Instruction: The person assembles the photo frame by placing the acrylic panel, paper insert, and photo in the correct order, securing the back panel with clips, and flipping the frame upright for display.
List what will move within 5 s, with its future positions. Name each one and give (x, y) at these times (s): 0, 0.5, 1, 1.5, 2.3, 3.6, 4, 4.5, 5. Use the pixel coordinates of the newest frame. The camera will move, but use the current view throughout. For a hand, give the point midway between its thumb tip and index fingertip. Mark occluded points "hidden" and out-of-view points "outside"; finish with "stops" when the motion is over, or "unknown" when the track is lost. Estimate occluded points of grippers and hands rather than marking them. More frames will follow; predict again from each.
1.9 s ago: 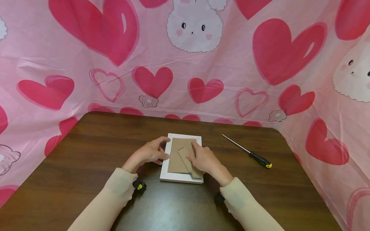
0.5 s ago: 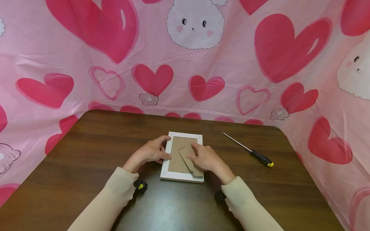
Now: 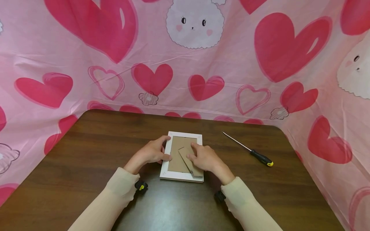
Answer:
screwdriver with black and yellow handle: (249, 150) (249, 150) (249, 150) (249, 150) (250, 150) (222, 140) (218, 141) (216, 139) (210, 133)
right hand: (188, 150) (189, 150) (190, 150) (240, 141) (254, 154) (222, 143) (218, 143) (217, 142) (211, 137)

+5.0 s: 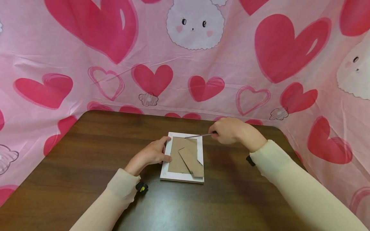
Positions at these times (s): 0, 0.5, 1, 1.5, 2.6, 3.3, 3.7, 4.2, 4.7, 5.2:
screwdriver with black and yellow handle: (212, 134) (209, 133) (209, 134) (209, 137) (206, 151) (205, 153) (204, 155) stops
right hand: (212, 138) (210, 135) (209, 134) (210, 139) (207, 155) (206, 159) stops

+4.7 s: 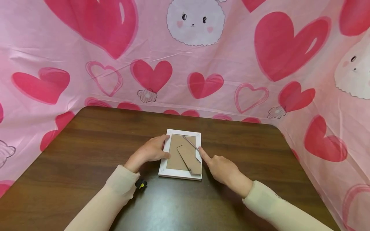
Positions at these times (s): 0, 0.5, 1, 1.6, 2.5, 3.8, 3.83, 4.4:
screwdriver with black and yellow handle: (202, 153) (202, 153) (202, 152) (218, 140) (200, 151) stops
right hand: (207, 159) (207, 158) (208, 158) (215, 143) (200, 154) (199, 156) stops

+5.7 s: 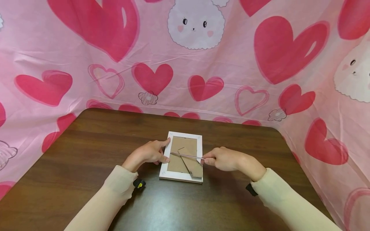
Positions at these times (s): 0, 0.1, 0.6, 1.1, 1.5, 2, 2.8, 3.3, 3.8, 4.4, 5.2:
screwdriver with black and yellow handle: (203, 158) (203, 158) (203, 160) (207, 157) (204, 158) (203, 159) (204, 159) (204, 158) (220, 159) (220, 172) (219, 172)
right hand: (203, 164) (203, 165) (203, 167) (206, 161) (204, 162) (203, 165) (204, 167) (204, 164) (225, 166) (227, 177) (224, 178)

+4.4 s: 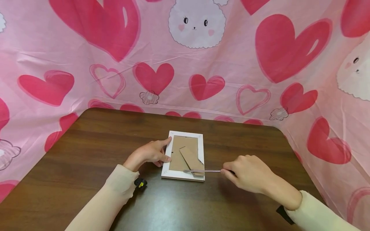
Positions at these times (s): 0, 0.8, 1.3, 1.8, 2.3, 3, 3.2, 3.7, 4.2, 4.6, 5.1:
screwdriver with black and yellow handle: (221, 171) (220, 171) (219, 170) (218, 169) (217, 171) (218, 173) (222, 164) (230, 155) (228, 159) stops
right hand: (229, 177) (225, 177) (224, 176) (221, 176) (219, 177) (224, 180) (226, 173) (235, 162) (233, 166) (233, 167) (229, 167)

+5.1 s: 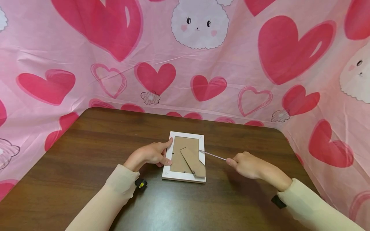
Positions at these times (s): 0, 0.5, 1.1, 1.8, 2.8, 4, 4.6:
screwdriver with black and yellow handle: (228, 160) (227, 159) (226, 156) (225, 157) (225, 159) (252, 137) (250, 139)
right hand: (231, 168) (231, 167) (231, 165) (228, 163) (229, 167) (254, 140) (253, 142)

